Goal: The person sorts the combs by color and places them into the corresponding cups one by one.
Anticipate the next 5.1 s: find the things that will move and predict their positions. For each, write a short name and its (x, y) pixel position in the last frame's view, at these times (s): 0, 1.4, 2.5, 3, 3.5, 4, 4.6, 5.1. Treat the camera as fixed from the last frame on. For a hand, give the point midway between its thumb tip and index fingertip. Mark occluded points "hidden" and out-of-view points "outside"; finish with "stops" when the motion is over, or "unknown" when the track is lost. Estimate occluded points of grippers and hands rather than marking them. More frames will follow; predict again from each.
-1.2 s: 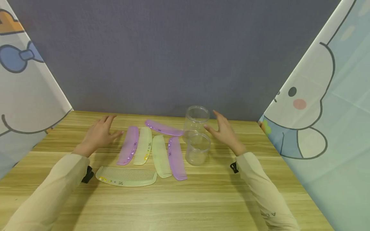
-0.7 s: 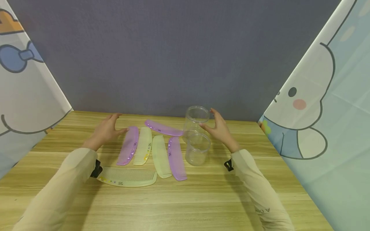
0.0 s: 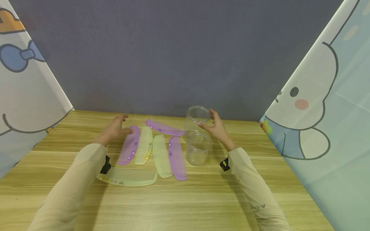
translucent purple comb: (129, 145) (130, 145) (130, 145) (130, 144) (130, 143) (130, 141) (130, 137) (131, 132)
left hand: (126, 124) (131, 131) (132, 130) (131, 130) (129, 127) (129, 124) (127, 118) (126, 112)

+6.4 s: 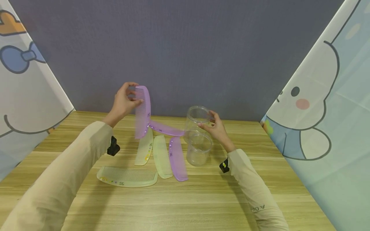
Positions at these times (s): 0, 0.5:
translucent purple comb: (143, 112) (152, 105)
left hand: (136, 92) (146, 84)

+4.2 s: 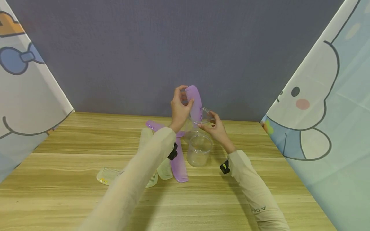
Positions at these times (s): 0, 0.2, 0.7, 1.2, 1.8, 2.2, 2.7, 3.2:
translucent purple comb: (196, 108) (196, 110) (196, 114) (195, 115) (194, 117) stops
left hand: (190, 92) (190, 95) (191, 98) (193, 99) (194, 101) stops

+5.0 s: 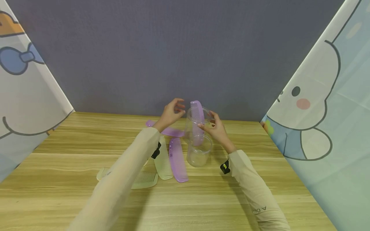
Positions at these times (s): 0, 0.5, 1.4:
left hand: (183, 106) (180, 121) (178, 141)

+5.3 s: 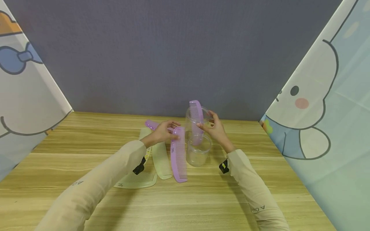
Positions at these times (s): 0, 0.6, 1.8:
translucent purple comb: (178, 154) (178, 148) (171, 118)
left hand: (178, 133) (178, 126) (168, 96)

